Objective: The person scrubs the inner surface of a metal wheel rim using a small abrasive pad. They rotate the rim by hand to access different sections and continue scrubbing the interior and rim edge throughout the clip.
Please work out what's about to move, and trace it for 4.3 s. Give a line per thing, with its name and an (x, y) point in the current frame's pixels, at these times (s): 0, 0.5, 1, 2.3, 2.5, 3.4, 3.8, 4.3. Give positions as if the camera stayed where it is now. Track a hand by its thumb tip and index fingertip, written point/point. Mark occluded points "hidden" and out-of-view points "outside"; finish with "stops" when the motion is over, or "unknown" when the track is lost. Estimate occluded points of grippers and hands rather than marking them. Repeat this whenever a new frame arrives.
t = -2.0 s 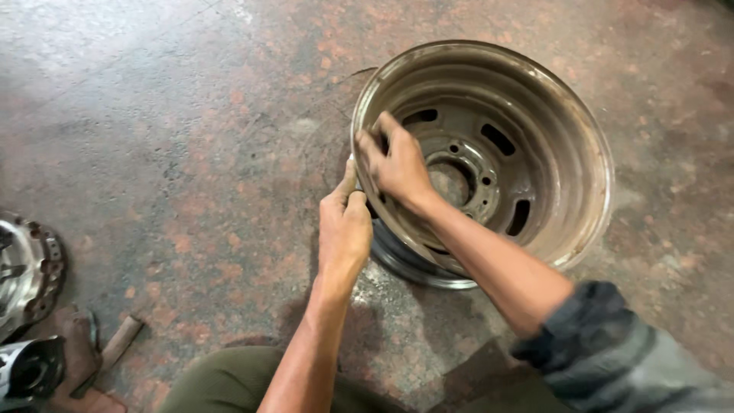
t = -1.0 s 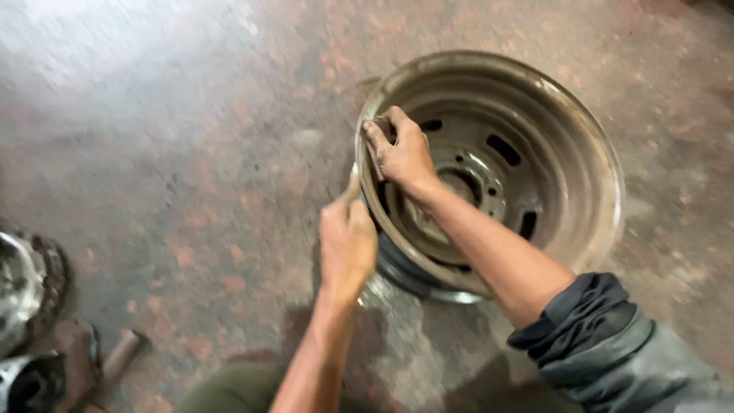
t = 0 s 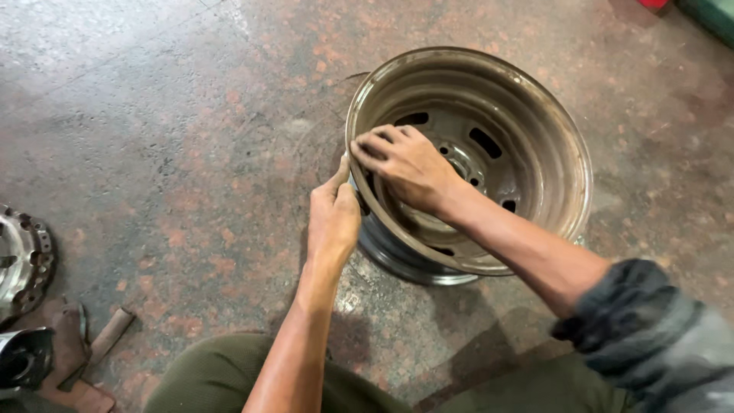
left hand: (343, 189)/(346, 159) (344, 186)/(348, 162) (347, 181)/(357, 159) (330, 170)/(345, 169) (332, 169)/(351, 187) (341, 160)/(360, 188) (342, 160)/(356, 174) (337, 167)/(357, 182)
right hand: (382, 173)/(357, 148) (381, 172)/(352, 154) (393, 187)/(355, 158) (341, 110)/(364, 87) (359, 188)/(360, 153) (367, 91)/(380, 57) (355, 127)/(369, 94) (416, 246)/(385, 221)

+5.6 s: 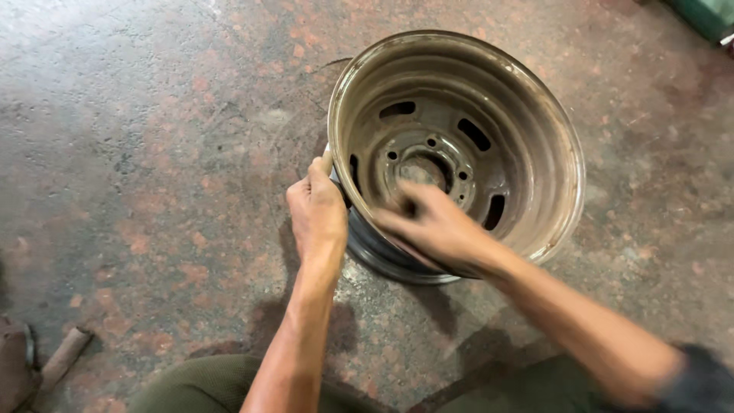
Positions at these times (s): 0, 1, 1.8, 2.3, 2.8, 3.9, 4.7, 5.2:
metal wheel rim: (452, 157) (460, 160) (451, 161) (459, 144) (452, 144) (438, 154) (451, 154) (453, 152)
small brown abrasive pad: (404, 239) (374, 213) (502, 250) (459, 224) (525, 221) hidden hidden (375, 191)
left hand: (316, 155)/(336, 150) (326, 160)/(352, 179) (364, 207)/(349, 185) (404, 188)/(381, 154) (453, 211)/(431, 214) (360, 166)/(318, 144) (335, 154)/(332, 140) (325, 148)/(343, 146)
right hand: (377, 216)/(391, 215) (352, 171)/(364, 167) (478, 260)/(478, 262) (452, 193)/(443, 191) (523, 221)/(498, 210) (432, 270)/(416, 236) (412, 259)/(395, 222) (391, 239)/(354, 188)

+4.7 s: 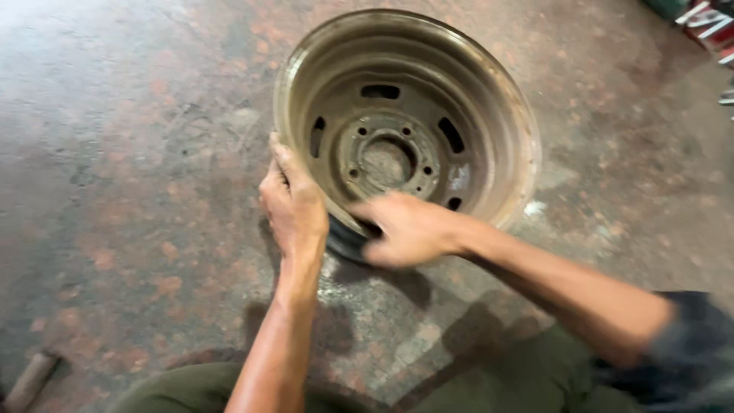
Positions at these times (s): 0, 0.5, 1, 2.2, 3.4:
left hand: (282, 143)/(281, 130) (270, 137)/(293, 136) (269, 138)/(294, 145) (251, 135)/(286, 147) (277, 134)/(279, 126)
right hand: (373, 247)/(354, 211) (350, 228)/(309, 179) (371, 240)/(323, 182) (292, 143)/(272, 157) (322, 131)/(308, 180)

